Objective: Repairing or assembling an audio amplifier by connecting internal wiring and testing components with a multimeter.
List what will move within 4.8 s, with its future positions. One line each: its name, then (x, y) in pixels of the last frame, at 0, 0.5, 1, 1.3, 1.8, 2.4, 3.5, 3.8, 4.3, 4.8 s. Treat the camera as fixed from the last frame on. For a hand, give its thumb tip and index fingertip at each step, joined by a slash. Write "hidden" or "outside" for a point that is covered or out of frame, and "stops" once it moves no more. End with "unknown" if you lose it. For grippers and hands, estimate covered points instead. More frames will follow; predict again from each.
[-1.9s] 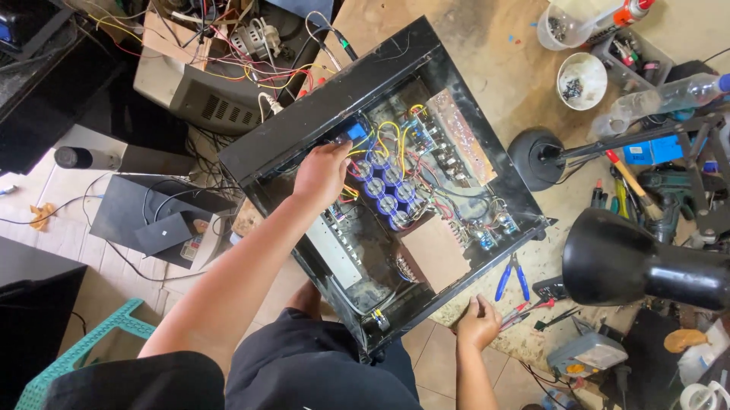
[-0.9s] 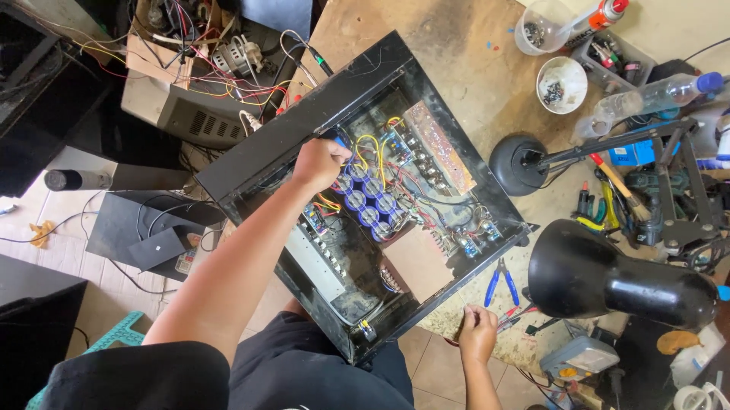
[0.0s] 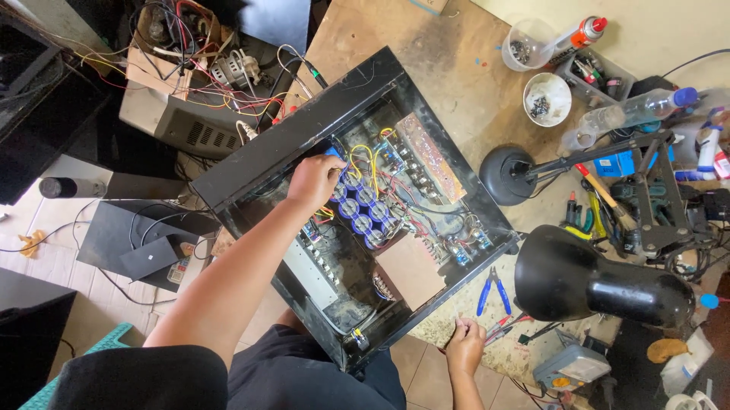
thin white cable tie: hidden (434, 318) (390, 162) (367, 160) (359, 157) (343, 159) (353, 148) (352, 148) (354, 156) (355, 161)
left hand: (335, 171)/(345, 164) (344, 159)/(339, 158) (332, 163)/(340, 161) (332, 165)/(345, 159) (337, 163)/(341, 165) (336, 163)/(341, 156) (330, 167)/(331, 169) (330, 166)/(327, 171) (337, 167)/(340, 165) (332, 163)/(342, 159)
right hand: (462, 322)/(460, 323) (442, 330)/(442, 322) (397, 171)/(393, 172) (375, 164)/(369, 166) (368, 164)/(363, 162) (351, 157)/(345, 153) (360, 155)/(356, 149) (362, 153)/(359, 148) (363, 155)/(364, 150) (370, 157)/(371, 152)

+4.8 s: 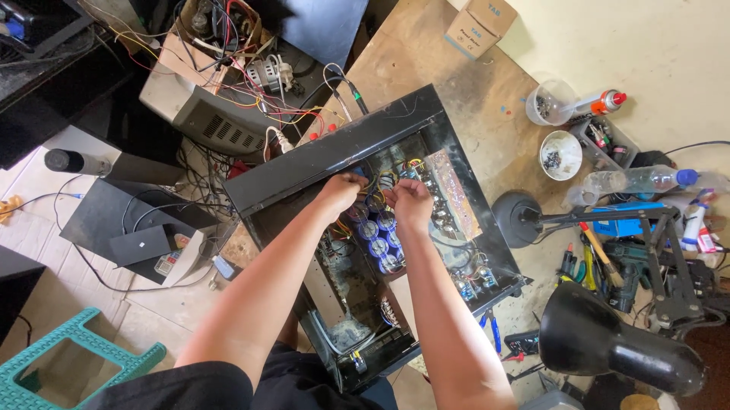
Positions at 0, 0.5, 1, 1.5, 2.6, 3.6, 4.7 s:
left hand: (360, 187)/(368, 184) (356, 189)/(366, 182) (368, 191)/(367, 183) (368, 188)/(375, 186) (370, 192)/(374, 189) stops
right hand: (398, 188)/(400, 184) (397, 191)/(401, 184) (379, 187)/(382, 181) (378, 188)/(381, 179) (382, 192)/(386, 181) (381, 186)/(386, 178) (386, 182)/(391, 175)

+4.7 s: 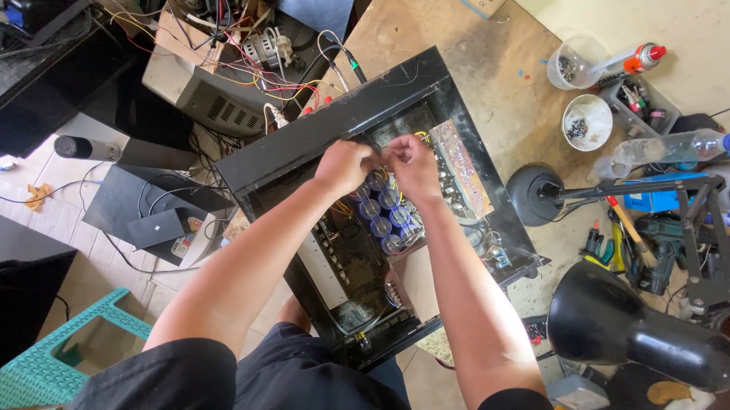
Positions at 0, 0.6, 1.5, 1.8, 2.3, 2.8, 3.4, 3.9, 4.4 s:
thin white cable tie: (380, 156) (388, 155) (407, 169) (411, 168) (399, 163) (384, 158) (379, 157) (383, 151) (376, 153)
left hand: (376, 165)/(376, 166) (371, 166)/(372, 167) (344, 171)/(359, 171) (356, 172)/(365, 170) (375, 165)/(372, 156) (369, 159)/(372, 150) (368, 163)/(376, 156) (363, 166)/(369, 158) (361, 163)/(364, 157)
right hand: (385, 156)/(391, 148) (396, 159)/(400, 150) (419, 167)/(424, 164) (420, 165)/(427, 162) (407, 162)/(414, 159) (391, 159)/(400, 156) (386, 165)/(390, 159) (390, 161)/(392, 143) (389, 156)/(388, 145)

